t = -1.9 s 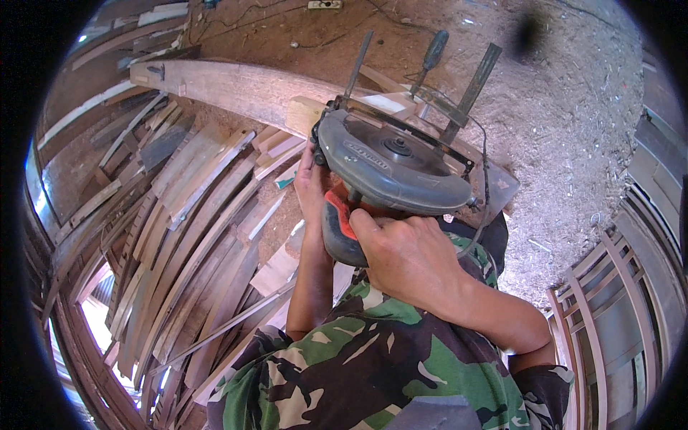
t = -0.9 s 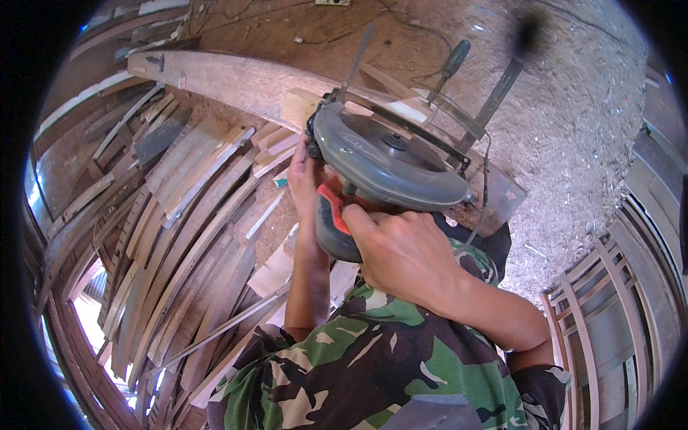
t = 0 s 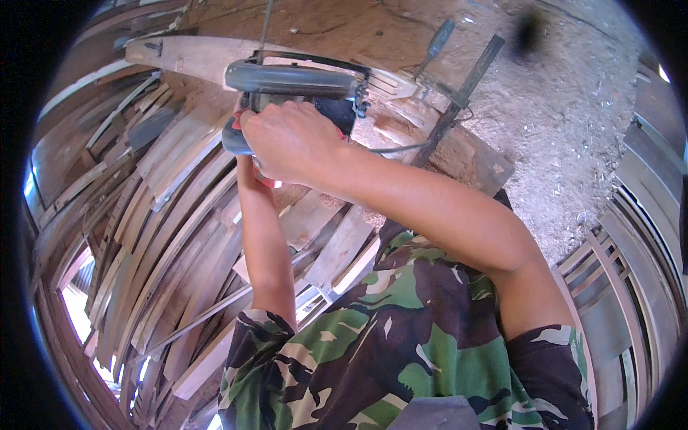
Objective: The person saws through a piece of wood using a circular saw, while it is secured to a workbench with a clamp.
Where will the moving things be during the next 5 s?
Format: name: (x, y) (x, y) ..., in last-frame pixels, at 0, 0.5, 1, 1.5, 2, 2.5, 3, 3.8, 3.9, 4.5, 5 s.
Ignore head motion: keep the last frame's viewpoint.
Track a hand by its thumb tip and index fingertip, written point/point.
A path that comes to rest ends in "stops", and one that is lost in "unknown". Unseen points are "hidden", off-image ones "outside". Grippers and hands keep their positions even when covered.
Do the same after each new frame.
red and grey circular saw: (288, 99) (428, 247) (578, 221) (640, 95) hidden hidden outside outside (223, 7) (219, 67) (234, 79)
left hand: (248, 116)/(244, 94) (382, 248)/(345, 219) (513, 200)/(486, 169) (492, 86)/(465, 72) (376, 84)/(370, 104) (386, 98)/(379, 121) (425, 93)/(408, 113) (422, 79)/(404, 104) (412, 76)/(392, 100) (387, 57)/(377, 80) outside/(385, 1)
right hand: (266, 155)/(261, 134) (454, 307)/(441, 294) (591, 286)/(590, 268) (656, 154)/(653, 126) unknown

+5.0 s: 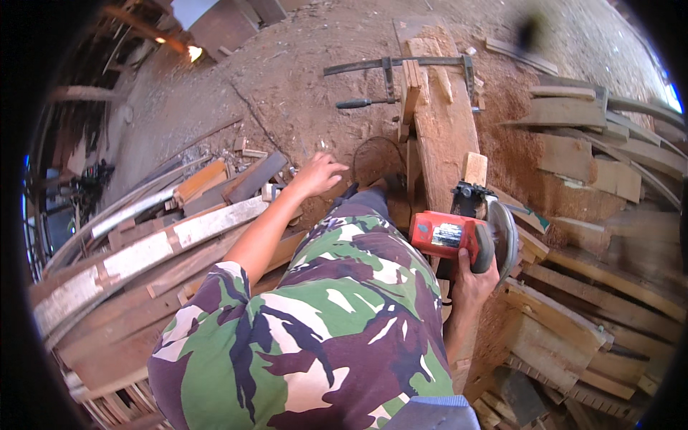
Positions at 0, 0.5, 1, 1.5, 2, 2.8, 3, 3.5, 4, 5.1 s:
red and grey circular saw: (473, 231) (466, 231) (467, 230) (459, 233) (451, 233) (471, 230) (472, 229) (472, 238) (470, 238) (477, 272)
left hand: (338, 178)/(346, 167) (285, 245)/(284, 235) (303, 225)/(303, 216) (311, 222)/(313, 213) (319, 215)/(322, 206) (373, 183)/(375, 175) (370, 180)/(373, 173) (384, 171)/(385, 165) (395, 146)/(396, 144) (417, 98)/(411, 101)
right hand: (463, 248)/(475, 234) (458, 242)/(467, 235) (458, 241)/(467, 236) (447, 247)/(458, 239) (417, 253)/(433, 234) (462, 252)/(471, 245) (462, 254)/(471, 247) (460, 262)/(471, 255) (460, 266)/(469, 261) (461, 292)/(469, 294)

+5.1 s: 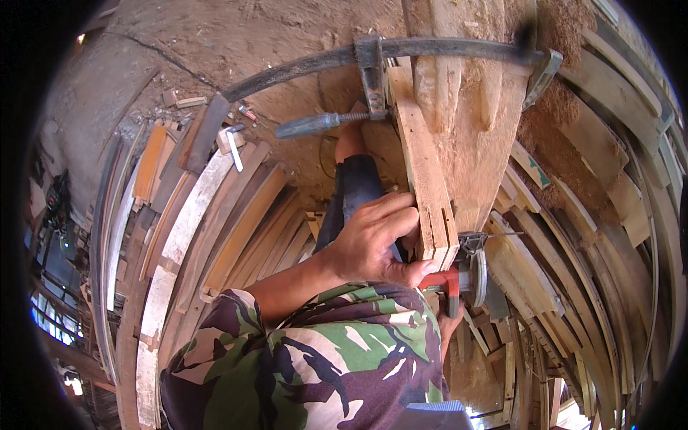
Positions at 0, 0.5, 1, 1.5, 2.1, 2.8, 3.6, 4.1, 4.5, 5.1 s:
red and grey circular saw: (460, 274) (459, 271) (459, 259) (458, 249) (455, 248) (459, 249) (459, 247) (455, 257) (457, 270) (457, 259)
left hand: (433, 264)/(421, 231) (427, 255)/(420, 223) (422, 235)/(420, 199) (421, 172)/(414, 139) (401, 114)/(392, 79) (416, 143)/(410, 122) (453, 139)/(403, 72) (432, 129)/(396, 88) (417, 194)/(414, 132) (430, 198)/(457, 196)
right hand: (442, 296)/(448, 295) (442, 294)/(447, 292) (441, 286)/(448, 284) (440, 275)/(447, 270) (440, 262)/(448, 257) (444, 262)/(453, 260) (446, 266)/(454, 262) (443, 270)/(452, 267) (447, 277)/(461, 276) (443, 271)/(452, 270)

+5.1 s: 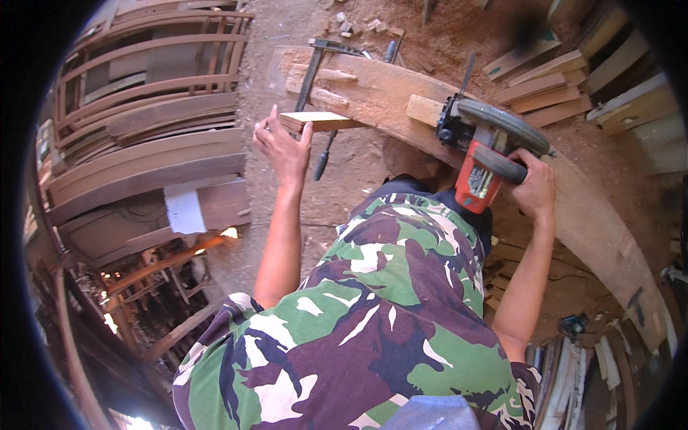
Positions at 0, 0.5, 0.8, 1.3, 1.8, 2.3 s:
red and grey circular saw: (490, 144) (494, 148) (491, 143) (532, 157) (521, 169) (509, 154)
left hand: (309, 122)/(280, 110) (437, 162)/(433, 155) (391, 151)/(391, 150) (410, 168)/(406, 162) (396, 186)/(391, 181) (374, 203)/(370, 199)
right hand: (507, 173)/(511, 161) (512, 178)/(516, 168) (510, 173)/(511, 162) (528, 177)/(539, 172) (497, 196)/(514, 176) (473, 164)/(496, 154)

